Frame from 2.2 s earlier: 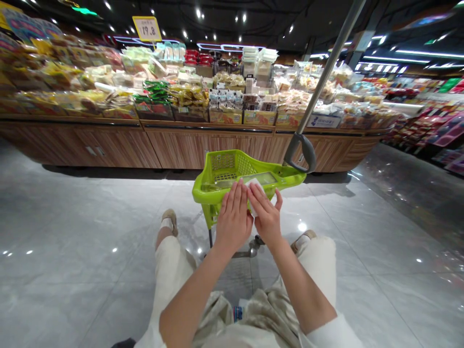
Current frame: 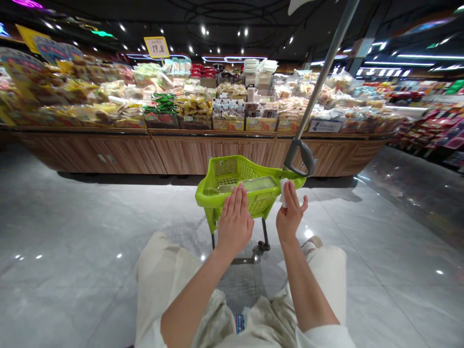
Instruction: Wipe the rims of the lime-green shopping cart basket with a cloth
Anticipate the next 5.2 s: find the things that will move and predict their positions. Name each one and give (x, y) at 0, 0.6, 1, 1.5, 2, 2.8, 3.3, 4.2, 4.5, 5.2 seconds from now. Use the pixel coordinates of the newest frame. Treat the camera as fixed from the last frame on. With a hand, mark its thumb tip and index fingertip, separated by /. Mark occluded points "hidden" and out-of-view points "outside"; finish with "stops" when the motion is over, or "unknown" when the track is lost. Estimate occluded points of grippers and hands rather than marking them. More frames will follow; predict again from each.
lime-green shopping cart: (233, 183) (233, 183) (233, 182) (232, 182) (232, 182) (232, 182) (232, 182) (228, 186) (225, 184) (224, 184)
small white cloth: (285, 190) (259, 191) (276, 189) (273, 190) (259, 191) (272, 191) (288, 186) (273, 197) stops
right hand: (283, 208)/(281, 183) (267, 208)/(259, 187) (277, 206)/(272, 182) (275, 207)/(269, 184) (268, 209)/(258, 188) (274, 208)/(267, 184) (293, 202)/(285, 180) (284, 215)/(272, 193) (277, 216)/(272, 190) (278, 216)/(268, 192)

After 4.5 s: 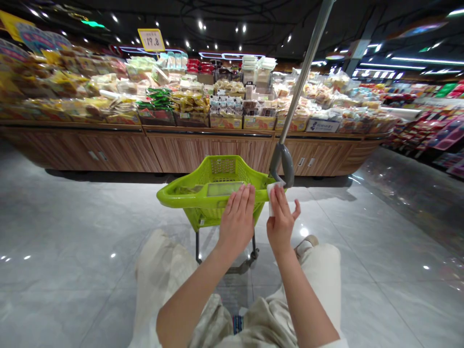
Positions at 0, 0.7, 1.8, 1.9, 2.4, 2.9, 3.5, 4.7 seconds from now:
small white cloth: (273, 196) (272, 196) (259, 202) (261, 203) (262, 202) (260, 203) (273, 202) (258, 203)
right hand: (276, 218)/(272, 191) (277, 218)/(268, 192) (268, 221)/(258, 191) (272, 221)/(259, 193) (272, 217)/(261, 191) (267, 216)/(260, 194) (277, 217)/(271, 191) (267, 219)/(260, 192)

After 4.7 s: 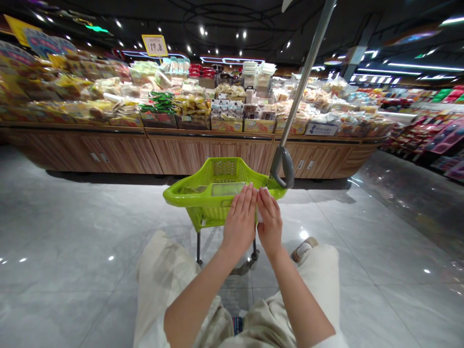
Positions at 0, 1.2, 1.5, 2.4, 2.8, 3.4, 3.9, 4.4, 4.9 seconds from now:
small white cloth: (260, 203) (269, 203) (277, 202) (277, 203) (278, 202) (279, 203) (273, 204) (268, 205) (260, 205)
right hand: (269, 219)/(261, 192) (274, 217)/(267, 190) (280, 215)/(273, 189) (280, 216)/(273, 190) (280, 216)/(272, 191) (281, 217)/(277, 190) (276, 217)/(271, 192) (273, 219)/(268, 193) (270, 218)/(262, 194)

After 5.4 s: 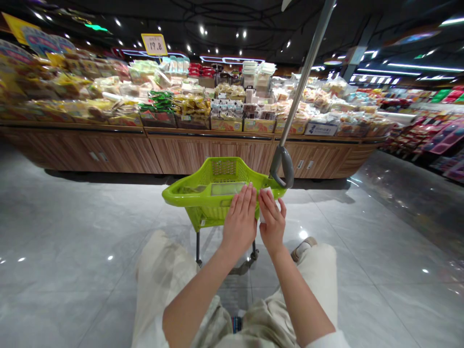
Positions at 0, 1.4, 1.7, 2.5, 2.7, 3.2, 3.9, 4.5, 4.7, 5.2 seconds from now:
small white cloth: (262, 203) (262, 201) (280, 203) (273, 204) (268, 204) (260, 203) (275, 204) (264, 203) (279, 203) (267, 203)
right hand: (270, 218)/(262, 194) (270, 216)/(260, 193) (282, 216)/(276, 191) (278, 216)/(270, 193) (273, 217)/(266, 194) (270, 217)/(261, 195) (276, 218)/(272, 192) (271, 218)/(263, 195) (279, 217)/(276, 191) (273, 218)/(268, 194)

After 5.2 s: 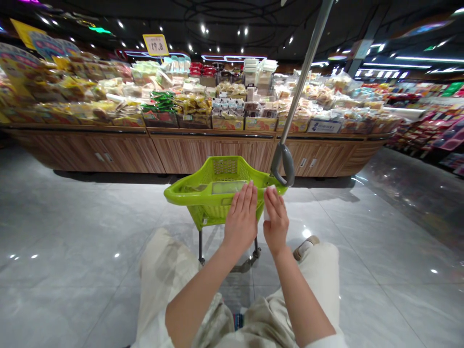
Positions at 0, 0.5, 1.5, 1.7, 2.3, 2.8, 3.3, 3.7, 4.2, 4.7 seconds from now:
small white cloth: (267, 201) (260, 202) (277, 201) (272, 203) (267, 203) (280, 201) (272, 201) (273, 203) (261, 200) (272, 203)

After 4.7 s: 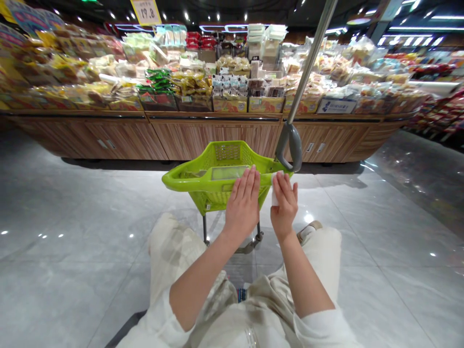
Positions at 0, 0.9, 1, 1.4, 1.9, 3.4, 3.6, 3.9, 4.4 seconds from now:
lime-green shopping cart: (228, 172) (229, 173) (228, 173) (228, 173) (227, 173) hidden (235, 181) (240, 185) (246, 190)
small white cloth: (276, 189) (282, 188) (278, 190) (276, 192) (297, 183) (240, 194) (238, 200) (233, 202) (233, 209)
right hand: (279, 199)/(274, 177) (282, 200)/(278, 176) (279, 200)/(277, 176) (279, 202)/(276, 178) (296, 190)/(301, 170) (244, 203)/(234, 185) (241, 207)/(231, 188) (239, 211)/(230, 192) (241, 223)/(230, 198)

